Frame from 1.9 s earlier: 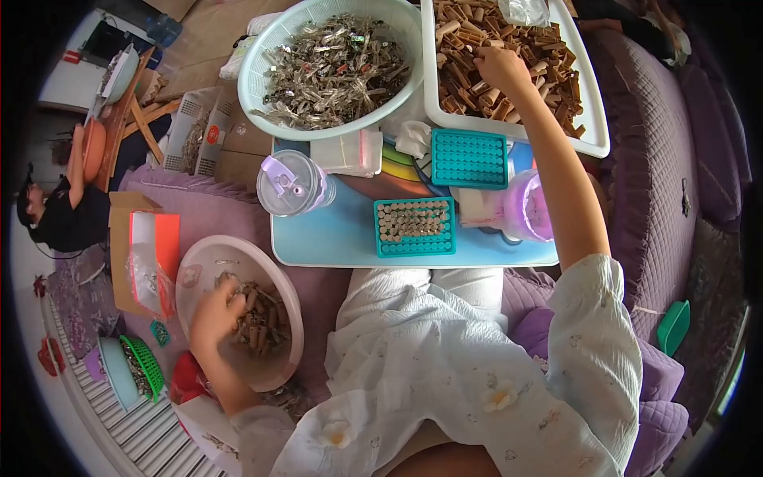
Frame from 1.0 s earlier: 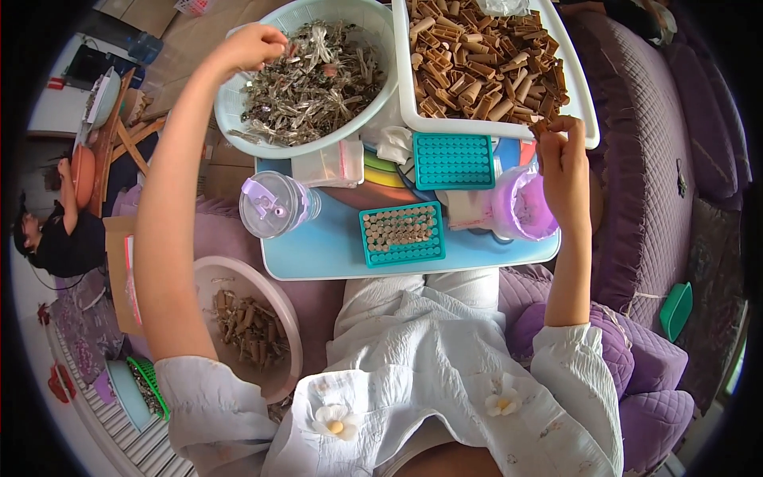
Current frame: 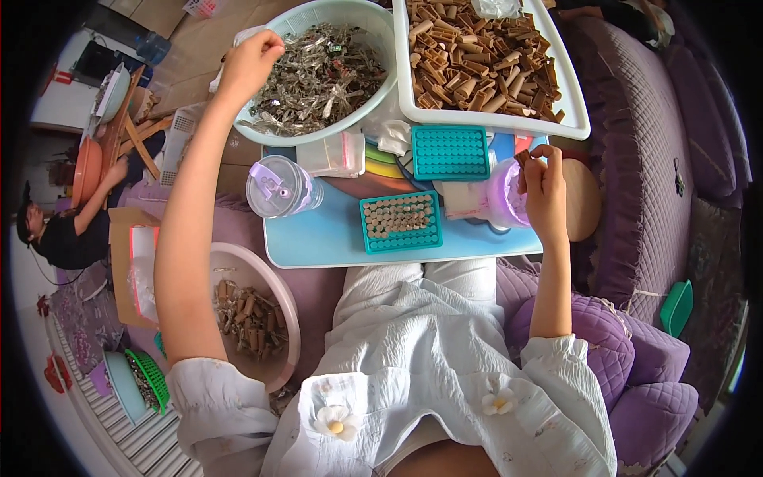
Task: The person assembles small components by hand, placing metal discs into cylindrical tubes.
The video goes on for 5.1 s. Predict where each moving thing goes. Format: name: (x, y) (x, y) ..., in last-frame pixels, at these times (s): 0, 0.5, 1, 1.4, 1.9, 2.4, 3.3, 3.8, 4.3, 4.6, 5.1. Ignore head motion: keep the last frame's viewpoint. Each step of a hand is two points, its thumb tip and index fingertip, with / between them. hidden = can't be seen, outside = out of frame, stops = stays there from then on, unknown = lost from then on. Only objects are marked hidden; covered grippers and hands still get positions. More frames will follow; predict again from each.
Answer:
brown half-tube shell: (522, 159) (511, 171) (510, 169) (538, 159) (450, 182) (403, 220) (391, 247) (371, 251) (375, 259) (386, 263) (360, 271)
silver wire component: hidden hidden hidden hidden (413, 226) (397, 243) (394, 251) (372, 251) (376, 260) (386, 265) (360, 272)
left hand: (279, 46)/(277, 43) (325, 74)/(316, 72) (313, 65)/(307, 67) outside (407, 200)/(403, 186) (389, 243)/(385, 233) (386, 258)/(397, 220) (362, 256)/(366, 229) (359, 263)/(365, 234) (383, 272)/(381, 247) (354, 272)/(348, 249)
right hand: (532, 164)/(533, 159) (520, 174)/(519, 165) (519, 174)/(520, 165) (537, 159)/(532, 150) (455, 186)/(446, 157) (416, 222)/(411, 199) (397, 257)/(397, 238) (402, 259)/(409, 255) (409, 258)/(412, 239) (397, 273)/(397, 254) (385, 270)/(381, 271)

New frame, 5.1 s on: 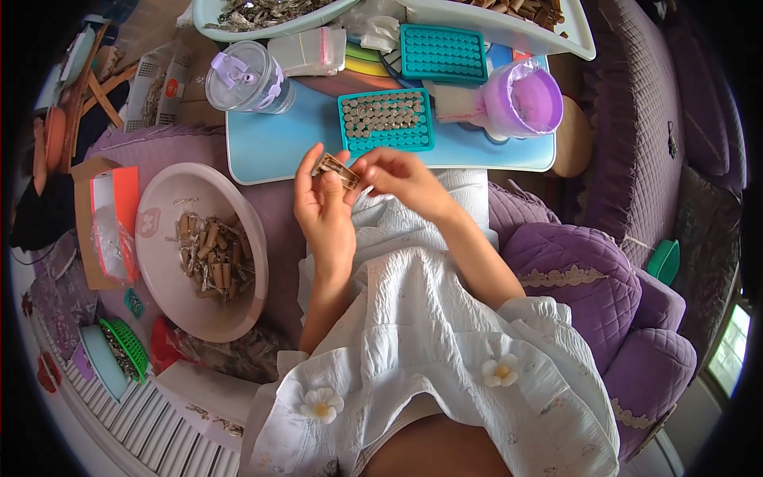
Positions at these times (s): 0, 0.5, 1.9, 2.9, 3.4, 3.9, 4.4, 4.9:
brown half-tube shell: (336, 172) (353, 167) (364, 171) (365, 180) (386, 179) (381, 184) (382, 180) (389, 171)
silver wire component: (336, 173) (354, 168) (366, 172) (367, 184) (376, 187) (384, 190) (385, 186) hidden
small metal disc: hidden hidden (396, 125) (364, 170) (381, 171) (379, 172) (380, 167) hidden
small metal disc: hidden hidden hidden (415, 114) (389, 172) (382, 176) (383, 171) hidden
small metal disc: hidden hidden hidden hidden hidden hidden (415, 122) (396, 167)
left hand: (329, 171)/(322, 146) (347, 163)/(344, 138) (358, 167)/(361, 143) (361, 174)/(366, 153) (386, 179)/(390, 158) (380, 176)/(388, 160) (379, 171)/(387, 154) (394, 176)/(396, 151)
right hand: (366, 169)/(361, 173) (422, 97)/(419, 90) (402, 129)/(400, 118) (424, 117)/(421, 110) (403, 172)/(397, 164) (426, 131)/(421, 124) (425, 126)/(423, 119) (405, 170)/(406, 164)

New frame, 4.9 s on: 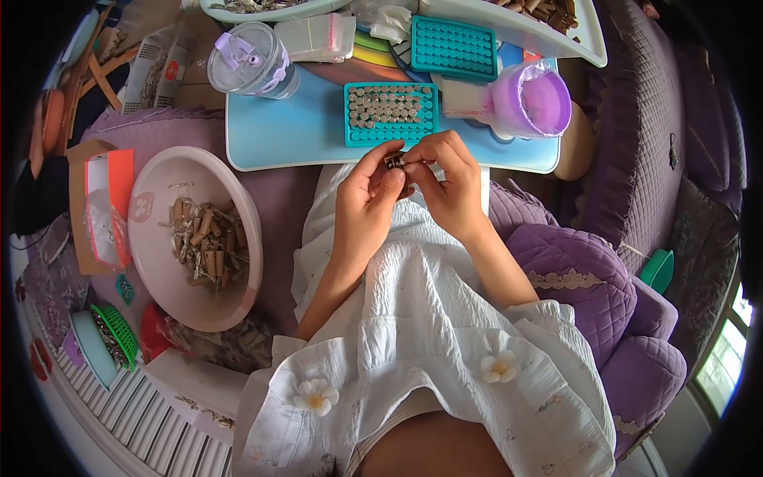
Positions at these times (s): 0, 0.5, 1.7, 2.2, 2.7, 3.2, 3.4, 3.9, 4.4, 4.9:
brown half-tube shell: (395, 165) (392, 166) (395, 173) (379, 157) (376, 136) (343, 150) (294, 167) (365, 164) (339, 184) (357, 186)
silver wire component: hidden hidden hidden hidden (383, 144) (318, 164) (299, 171) (371, 172) (350, 191) hidden
small metal disc: hidden hidden hidden hidden (368, 126) (363, 140) (361, 145) (357, 156) (327, 177) hidden
small metal disc: hidden hidden hidden hidden (373, 130) (367, 144) (365, 149) (361, 159) (332, 181) hidden
small metal disc: (402, 161) hidden hidden hidden (376, 134) (371, 148) (369, 152) (365, 163) (339, 184) hidden
brown half-tube shell: hidden hidden hidden outside (454, 79) (444, 157) (441, 177) (435, 211) (406, 195) (378, 186)
left hand: (400, 170)/(402, 144) (396, 173)/(401, 151) (402, 174)/(406, 156) (385, 162)/(386, 139) (363, 139)/(362, 105) (338, 162)/(333, 134) (283, 174)/(281, 151) (350, 166)/(354, 136) (320, 197)/(324, 151) (373, 209)/(355, 160)
right hand: (411, 164)/(413, 158) (407, 172)/(407, 166) outside outside (477, 84)/(480, 69) (433, 168)/(435, 153) (421, 197)/(420, 184) (437, 224)/(445, 210) (409, 215)/(412, 189) (381, 214)/(390, 170)

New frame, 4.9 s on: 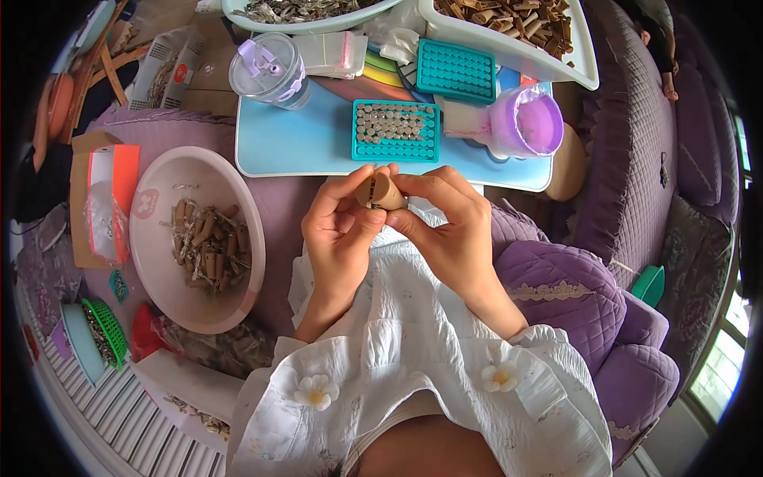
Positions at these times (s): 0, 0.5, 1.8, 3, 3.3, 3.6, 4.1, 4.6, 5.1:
brown half-tube shell: (367, 191) (381, 186) (340, 179) (365, 185) (364, 187) (363, 187) (369, 187) (378, 189) (386, 185)
brown half-tube shell: (386, 192) (394, 188) (346, 176) (371, 184) (370, 185) (369, 186) (375, 186) (383, 188) (392, 184)
small clear plastic tab: hidden hidden hidden (539, 112) (535, 114) (540, 109) (537, 106) (549, 101) (472, 119)
left hand: (381, 212)/(367, 167) (391, 203)/(383, 162) (320, 166)/(350, 159) (349, 169)/(375, 167) (350, 171)/(374, 169) (349, 171)/(373, 170) (356, 171)/(379, 171) (364, 174)/(390, 166) (368, 178)/(384, 160)
right hand: (387, 218)/(397, 179) (398, 210)/(403, 185) (529, 120)/(527, 117) (544, 116)/(539, 108) (549, 115)/(540, 106) (550, 114)/(541, 103) (546, 111)/(536, 110) (554, 107)/(546, 96) (474, 119)/(469, 117)

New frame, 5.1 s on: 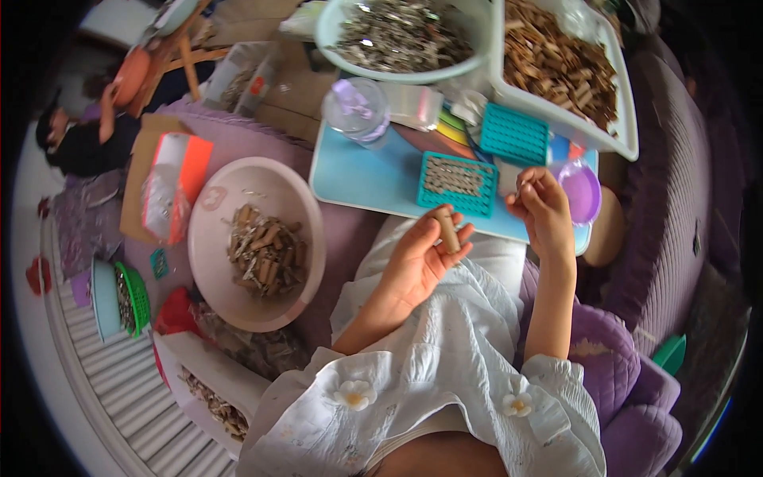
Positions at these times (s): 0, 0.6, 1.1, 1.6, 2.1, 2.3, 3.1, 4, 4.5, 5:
small clear plastic tab: (525, 182) (455, 216) (449, 224) (451, 210) hidden hidden hidden hidden hidden hidden
left hand: (432, 222)/(447, 209) (419, 218)/(447, 202) (420, 221)/(447, 210) (428, 214)/(449, 213) (445, 221)/(468, 215) (457, 226)/(471, 220) (273, 244)/(256, 233) (425, 25)/(435, 20) (428, 28)/(433, 23) outside
right hand: (526, 183)/(522, 181) (464, 214)/(464, 208) (457, 223)/(459, 220) (458, 209)/(457, 210) (471, 219)/(471, 217) (471, 230)/(471, 225) (536, 54)/(542, 54) unknown

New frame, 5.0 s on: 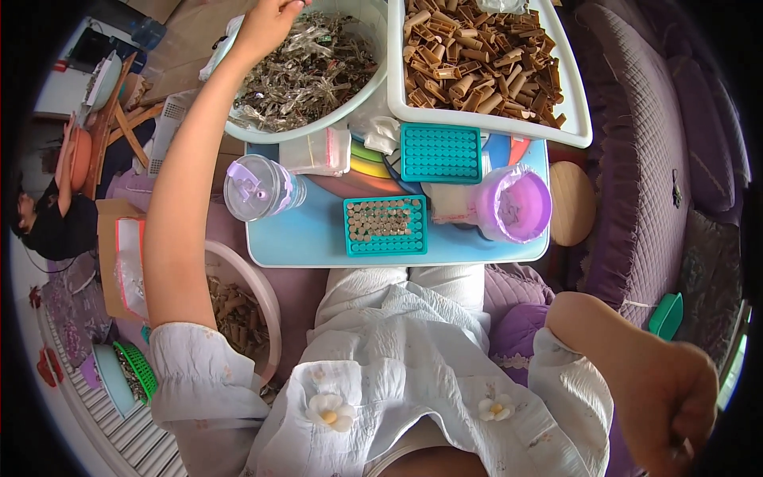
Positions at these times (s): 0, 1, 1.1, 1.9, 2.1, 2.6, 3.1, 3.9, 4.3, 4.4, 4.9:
brown half-tube shell: hidden (570, 267) (561, 260) (439, 193) (420, 220) (406, 245) (382, 253) (402, 259) (382, 248) (378, 253) (377, 268)
silver wire component: hidden hidden hidden (424, 239) (406, 238) (404, 249) (380, 256) (379, 251) (379, 249) (375, 252) (376, 268)
left hand: outside outside (245, 4)/outside (408, 227)/(404, 200) (403, 241)/(377, 212) (400, 258)/(363, 223) (365, 260)/(390, 245) (402, 272)/(409, 246) (385, 261)/(383, 236) (378, 263)/(377, 238) (367, 275)/(370, 250)

